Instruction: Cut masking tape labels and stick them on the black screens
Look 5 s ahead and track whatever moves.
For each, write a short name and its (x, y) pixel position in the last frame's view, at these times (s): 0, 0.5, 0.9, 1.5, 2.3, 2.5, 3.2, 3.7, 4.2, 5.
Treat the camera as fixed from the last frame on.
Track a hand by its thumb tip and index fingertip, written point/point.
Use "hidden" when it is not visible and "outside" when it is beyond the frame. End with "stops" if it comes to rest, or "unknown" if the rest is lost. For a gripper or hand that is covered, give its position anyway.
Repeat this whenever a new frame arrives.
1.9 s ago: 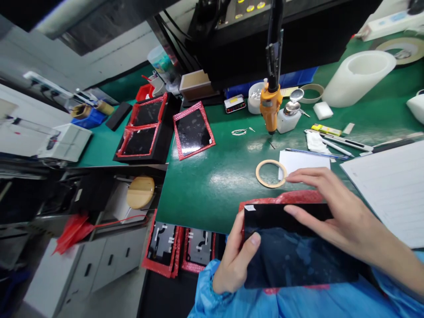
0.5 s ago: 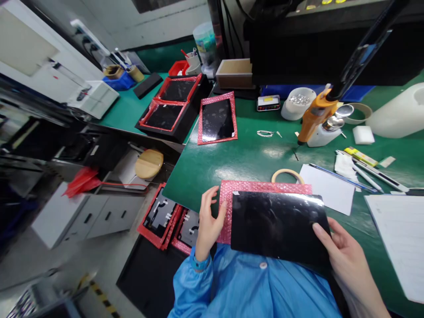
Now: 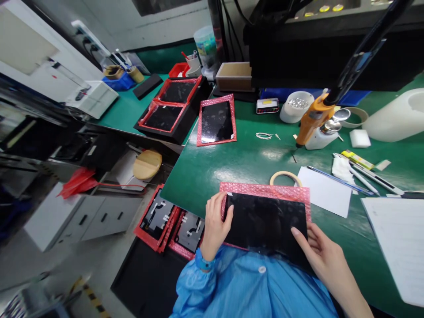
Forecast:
black screen with white corner tab: (266, 226) (238, 221) (235, 218) (240, 215) (235, 216) (229, 209) (220, 197) stops
red bubble wrap sleeve: (265, 190) (241, 188) (232, 185) (237, 183) (236, 182) (232, 177) (224, 172) stops
thin cream masking tape roll: (286, 181) (286, 181) (286, 181) (286, 181) (306, 177) (315, 187) (350, 199) (347, 202) (323, 199) (314, 200)
left hand: (228, 204)/(226, 193) (207, 205)/(206, 197) (202, 204)/(198, 195) (206, 203)/(202, 192) (280, 225)/(285, 210) (270, 215)/(274, 203) (323, 196)/(319, 190) (308, 199)/(327, 176) (294, 208)/(325, 175) (306, 210)/(307, 193)
right hand: (290, 227)/(294, 231) (265, 219)/(277, 231) (266, 199)/(274, 209) (262, 208)/(255, 189) (307, 188)/(302, 186) (318, 198)/(308, 197) (362, 196)/(325, 195) (341, 207)/(317, 204) (315, 205)/(316, 198) (333, 193)/(331, 197)

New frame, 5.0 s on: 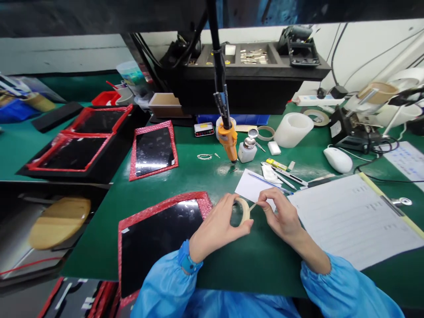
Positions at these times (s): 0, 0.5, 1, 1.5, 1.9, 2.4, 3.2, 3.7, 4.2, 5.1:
thin cream masking tape roll: (240, 213) (249, 228) (239, 220) (236, 220) (233, 217) (233, 215) (230, 208) (230, 205) (237, 209) (225, 219)
silver and black utility knife: (290, 176) (290, 176) (287, 173) (295, 170) (269, 188) (257, 197) (254, 196) (263, 193) (257, 198) (249, 202)
left hand: (247, 221)/(245, 203) (255, 223)/(256, 208) (246, 208)/(239, 188) (243, 206)/(246, 189) (238, 198)/(237, 180) (237, 195)/(234, 177) (238, 202)/(239, 175) (238, 201)/(229, 169) (240, 199)/(230, 170) (233, 209)/(225, 169)
right hand: (258, 199)/(257, 203) (266, 192)/(265, 194) (288, 174)/(285, 173) (290, 172)/(291, 169) (271, 191)/(269, 189) (259, 197)/(257, 196) (258, 197)/(254, 196) (258, 194)/(259, 194) (239, 214)/(252, 214) (250, 204)/(247, 204)

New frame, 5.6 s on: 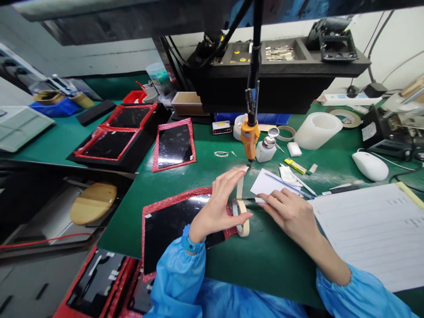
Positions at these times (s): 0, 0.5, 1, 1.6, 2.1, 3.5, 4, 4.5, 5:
silver and black utility knife: (259, 201) (255, 197) (300, 177) (311, 189) (320, 192) (320, 192) (320, 192) (320, 192) (312, 186)
strip of cream masking tape: (240, 186) (243, 189) (251, 189) (262, 206) (271, 240) (272, 233) (276, 233) stops
left hand: (252, 211)/(249, 169) (254, 216)/(251, 171) (260, 219)/(259, 175) (260, 233)/(267, 197) (266, 281)/(268, 243) (282, 267)/(276, 242) (274, 264)/(270, 247) (275, 264)/(273, 241) (273, 260)/(274, 245)
right hand: (261, 200)/(257, 197) (256, 197)/(254, 194) (302, 181)/(301, 187) (304, 193)/(302, 195) (276, 237)/(278, 249) (279, 225)/(294, 236) (270, 228)/(284, 215) (311, 221)/(313, 211) (312, 187)/(312, 188)

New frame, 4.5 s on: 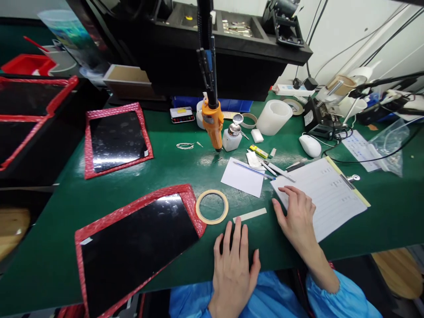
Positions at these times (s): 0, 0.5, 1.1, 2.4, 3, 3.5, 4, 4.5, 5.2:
silver and black utility knife: (280, 171) (274, 166) (263, 196) (250, 213) (248, 213) (249, 213) (254, 212) (259, 210) (266, 208)
left hand: (250, 244)/(246, 224) (248, 242)/(247, 228) (243, 238)/(240, 225) (238, 236)/(241, 233) stops
right hand: (275, 198)/(276, 189) (274, 168)/(274, 168) (267, 200)/(266, 198) (255, 210)/(259, 212) (256, 209)/(261, 213) (256, 210)/(264, 213) (260, 210)/(266, 212) (264, 208)/(270, 211) (270, 206)/(274, 208)

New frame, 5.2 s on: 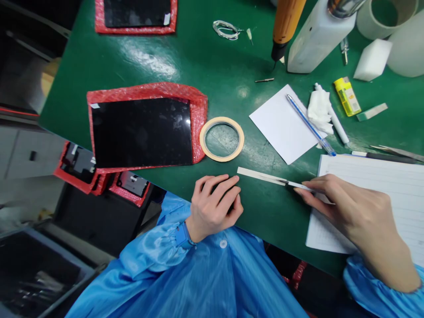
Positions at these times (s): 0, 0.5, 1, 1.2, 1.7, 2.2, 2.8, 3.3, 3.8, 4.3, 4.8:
silver and black utility knife: (298, 185) (310, 190) (317, 194) (320, 195) (327, 198) (336, 199) (365, 191) (371, 179) (389, 191) (371, 180) hidden
blue ballpoint pen: (311, 125) (311, 125) (311, 125) (311, 125) (311, 125) (311, 125) (311, 125) (311, 125) (311, 125) (311, 125) (304, 111)
left hand: (235, 191)/(241, 189) (234, 191)/(242, 190) (235, 191)/(242, 191) (234, 191)/(241, 190) (234, 191)/(243, 190) (234, 191)/(243, 191) (234, 193)/(244, 191) (237, 193)/(243, 192) (236, 199)/(243, 200) (232, 200)/(241, 201) (232, 202)/(240, 201)
right hand: (303, 187)/(307, 193) (310, 191)/(316, 197) (314, 194)/(322, 200) (319, 196)/(326, 201) (325, 198)/(334, 204) (331, 200)/(339, 205) (348, 190)/(356, 197) (360, 192)/(368, 190) (375, 207)/(377, 191) (359, 177)/(358, 167) (300, 108)/(306, 113)

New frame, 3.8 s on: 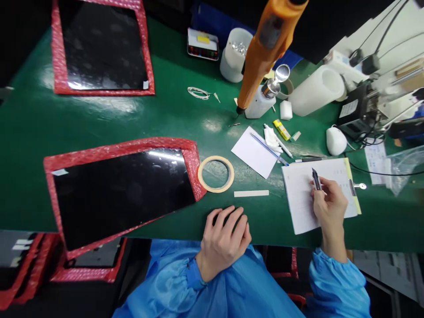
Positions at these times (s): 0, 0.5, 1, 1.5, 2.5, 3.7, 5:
silver and black utility knife: (317, 181) (309, 179) hidden hidden (302, 176) stops
blue ballpoint pen: (269, 149) (269, 149) (262, 141) (310, 196) (277, 201) (283, 207) (283, 206)
left hand: (243, 219)/(247, 218) (241, 221)/(246, 219) (242, 223)/(246, 220) (233, 229)/(241, 230) (226, 209)/(230, 202) stops
right hand: (314, 190)/(311, 180) (302, 176)/(299, 170) (259, 139)/(263, 141) (281, 155)/(277, 151) (240, 184)/(251, 195) (238, 187)/(250, 200) (241, 185)/(253, 199)

